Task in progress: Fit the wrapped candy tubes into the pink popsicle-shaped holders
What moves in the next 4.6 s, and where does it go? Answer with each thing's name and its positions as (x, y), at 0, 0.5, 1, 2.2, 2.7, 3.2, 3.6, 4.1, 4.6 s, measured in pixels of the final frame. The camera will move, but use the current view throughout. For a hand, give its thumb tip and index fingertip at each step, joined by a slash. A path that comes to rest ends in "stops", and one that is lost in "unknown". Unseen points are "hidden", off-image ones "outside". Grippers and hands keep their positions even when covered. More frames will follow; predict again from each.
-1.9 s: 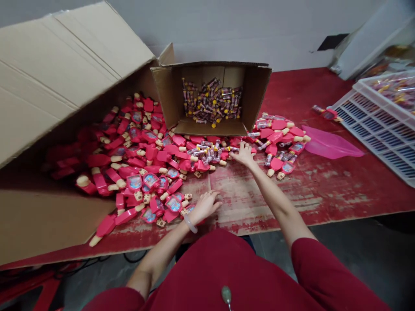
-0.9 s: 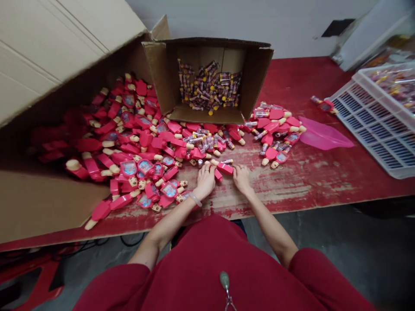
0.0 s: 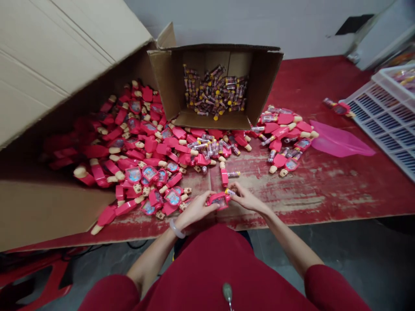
pink popsicle-shaped holder: (217, 200) (210, 219) (211, 227) (218, 192) (231, 184) hidden hidden hidden hidden
wrapped candy tube with yellow cap: (231, 194) (226, 220) (229, 230) (234, 191) (248, 192) hidden hidden hidden hidden
pink popsicle-shaped holder: (224, 175) (224, 175) (224, 175) (224, 175) (224, 175) (224, 184) (218, 186) (210, 208) (207, 225)
wrapped candy tube with yellow cap: (233, 175) (233, 175) (233, 175) (233, 175) (233, 175) (233, 174) (236, 181) (229, 204) (230, 220)
left hand: (219, 204)/(217, 196) (212, 220)/(212, 218) (211, 224)/(207, 231) (207, 195)/(213, 184) (210, 185)/(219, 172) (224, 181)/(229, 179) (222, 188)/(218, 187) (215, 212)/(212, 209) (210, 219)/(210, 228)
right hand: (228, 194)/(228, 191) (222, 223)/(222, 219) (224, 235)/(223, 228) (228, 197)/(231, 194) (239, 196)/(248, 196) (232, 172)/(230, 173) (239, 189)/(234, 184) (228, 209)/(221, 200) (223, 229)/(221, 219)

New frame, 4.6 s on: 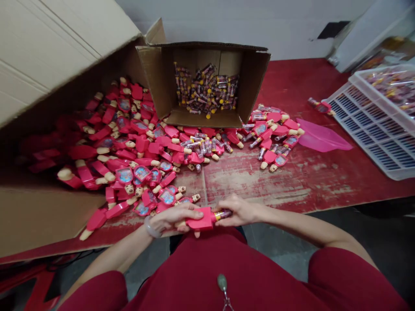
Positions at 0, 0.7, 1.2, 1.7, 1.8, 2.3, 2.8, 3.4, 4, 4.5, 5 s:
pink popsicle-shaped holder: (201, 219) (197, 225) (199, 214) (209, 206) (209, 211) (214, 212) (211, 202) hidden hidden hidden hidden
wrapped candy tube with yellow cap: (223, 214) (222, 227) (224, 212) (227, 199) (227, 202) (230, 209) (227, 197) hidden hidden hidden hidden
pink popsicle-shaped holder: hidden hidden hidden hidden hidden hidden hidden hidden (195, 160) (197, 176) (200, 196)
wrapped candy tube with yellow cap: hidden hidden hidden hidden hidden hidden hidden hidden (213, 178) (213, 180) (213, 197)
left hand: (205, 215)/(205, 224) (207, 225)/(205, 233) (208, 213)/(206, 212) (219, 211)/(211, 210) (219, 209)/(211, 220) (219, 216)/(212, 213) (219, 205)/(214, 203) (196, 183)/(194, 168) (200, 167)/(197, 167) (198, 177)/(194, 178) (205, 199)/(198, 202)
right hand: (217, 224)/(216, 215) (218, 231)/(222, 229) (220, 216)/(224, 211) (225, 195)/(228, 197) (225, 195)/(227, 197) (227, 213)/(230, 211) (225, 200)/(229, 198) (262, 144)/(260, 151) (212, 179)/(212, 176) (212, 176)/(214, 175) (214, 196)/(211, 189)

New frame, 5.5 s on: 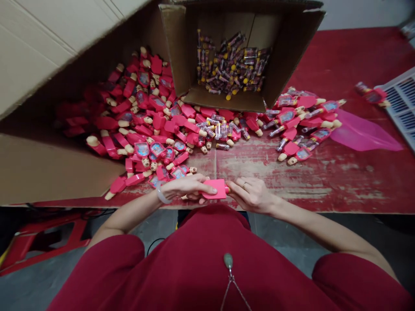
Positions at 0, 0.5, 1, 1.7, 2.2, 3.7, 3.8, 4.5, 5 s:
pink popsicle-shaped holder: (215, 189) (220, 192) (272, 158) (359, 100) stops
wrapped candy tube with yellow cap: (231, 189) (234, 192) (276, 155) (344, 94) stops
pink popsicle-shaped holder: hidden hidden hidden (211, 165) (209, 189) (239, 153) (271, 129) hidden hidden
wrapped candy tube with yellow cap: (222, 147) (222, 147) (222, 147) (231, 161) (227, 191) (251, 168) (273, 147) hidden hidden
pink popsicle-shaped holder: hidden hidden hidden hidden (188, 144) (188, 144) (189, 144) (205, 153) (206, 160)
wrapped candy tube with yellow cap: hidden hidden hidden hidden hidden hidden hidden (239, 151) (218, 156)
left hand: (218, 193)/(205, 199) (211, 190)/(214, 188) (197, 150)/(192, 134) (217, 168)/(216, 166) (218, 192)/(213, 198) (206, 155)/(198, 141) (197, 147)/(185, 136) (210, 157)/(206, 143) (211, 165)/(207, 162)
right hand: (230, 192)/(226, 185) (226, 193)/(230, 199) (272, 127)/(269, 131) (229, 167)/(227, 160) (224, 192)/(222, 187) (249, 156)/(249, 163) (271, 137)/(267, 145) (240, 146)/(241, 150) (215, 158)/(217, 156)

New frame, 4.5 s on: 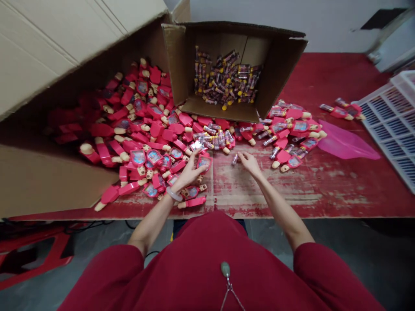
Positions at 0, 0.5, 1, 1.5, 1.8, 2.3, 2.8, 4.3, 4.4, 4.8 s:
pink popsicle-shaped holder: (203, 162) (204, 168) (203, 189) (208, 191) (211, 194) (213, 205) (309, 102) stops
wrapped candy tube with yellow cap: (235, 159) (215, 163) (218, 185) (225, 189) (226, 195) (228, 208) (301, 96) stops
left hand: (208, 165)/(203, 151) (208, 172)/(204, 170) (206, 190)/(204, 188) (209, 196)/(210, 189) (209, 198)/(209, 191) (209, 205)/(215, 198) (207, 179)/(206, 165) (210, 164)/(211, 161) (207, 164)/(208, 161) (214, 166)/(215, 162)
right hand: (236, 154)/(237, 157) (212, 166)/(214, 163) (215, 190)/(212, 183) (219, 196)/(216, 189) (219, 197)/(220, 200) (220, 206)/(223, 214) (266, 123)/(272, 116) unknown

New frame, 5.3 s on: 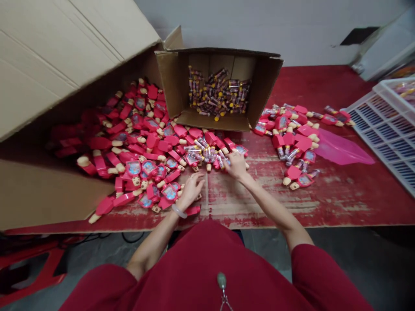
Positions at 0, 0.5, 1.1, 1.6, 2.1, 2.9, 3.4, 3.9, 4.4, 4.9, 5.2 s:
pink popsicle-shaped holder: hidden hidden (192, 173) (196, 176) (196, 178) (241, 155) (251, 149) stops
wrapped candy tube with yellow cap: (228, 162) (229, 178) (209, 190) (207, 190) (205, 194) (247, 174) (260, 141) stops
pink popsicle-shaped holder: (192, 211) (192, 211) (192, 211) (192, 211) (192, 211) (192, 211) (203, 189) (198, 191) (198, 201) (204, 198) (204, 195)
wrapped candy tube with yellow cap: hidden hidden hidden hidden hidden hidden (223, 155) (217, 186) (218, 195) (220, 198) (224, 195)
left hand: (203, 180)/(205, 175) (197, 181)/(199, 178) (186, 159)/(187, 168) (187, 160)/(192, 169) (191, 160)/(194, 171) (208, 191)/(206, 182) (205, 194)/(200, 192) (203, 193)/(199, 194) (203, 201)/(204, 208) (201, 202)/(204, 195) (205, 202)/(206, 197)
right hand: (224, 158)/(224, 154) (230, 181)/(231, 177) (209, 193)/(213, 184) (209, 189)/(207, 182) (209, 194)/(208, 187) (252, 165)/(251, 168) (221, 156)/(225, 157) (220, 190)/(216, 183) (215, 200)/(211, 194) (218, 193)/(219, 205) (218, 198)/(220, 199)

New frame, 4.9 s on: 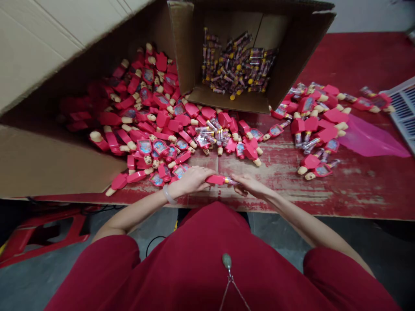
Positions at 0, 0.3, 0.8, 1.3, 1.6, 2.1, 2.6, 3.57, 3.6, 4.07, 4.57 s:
pink popsicle-shaped holder: (215, 180) (215, 178) (218, 184) (222, 185) (220, 181) (274, 130) hidden hidden hidden hidden hidden
wrapped candy tube with yellow cap: (231, 181) (236, 179) (233, 185) (239, 190) (236, 186) (285, 152) hidden hidden hidden hidden hidden
pink popsicle-shaped holder: hidden hidden hidden hidden hidden hidden (195, 172) (210, 155) (209, 155) (211, 156) (209, 159)
wrapped candy tube with yellow cap: hidden hidden hidden hidden hidden hidden (226, 135) (223, 169) (223, 169) (224, 169) (218, 176)
left hand: (212, 184)/(215, 178) (216, 184)/(217, 179) (222, 190)/(217, 187) (218, 188)/(221, 180) (218, 187)/(218, 180) (197, 180)/(208, 166) (200, 172)/(201, 171) (203, 143)/(201, 153) (203, 142)/(201, 153) (203, 144)/(200, 153) (207, 146)/(203, 152)
right hand: (230, 176)/(229, 188) (231, 181)/(231, 183) (230, 189)/(229, 186) (231, 182)/(232, 194) (231, 190)/(228, 186) (281, 141)/(279, 146) (224, 133)/(231, 132) (221, 171)/(218, 163) (222, 171)/(218, 163) (220, 171)/(218, 165) (217, 172)/(217, 174)

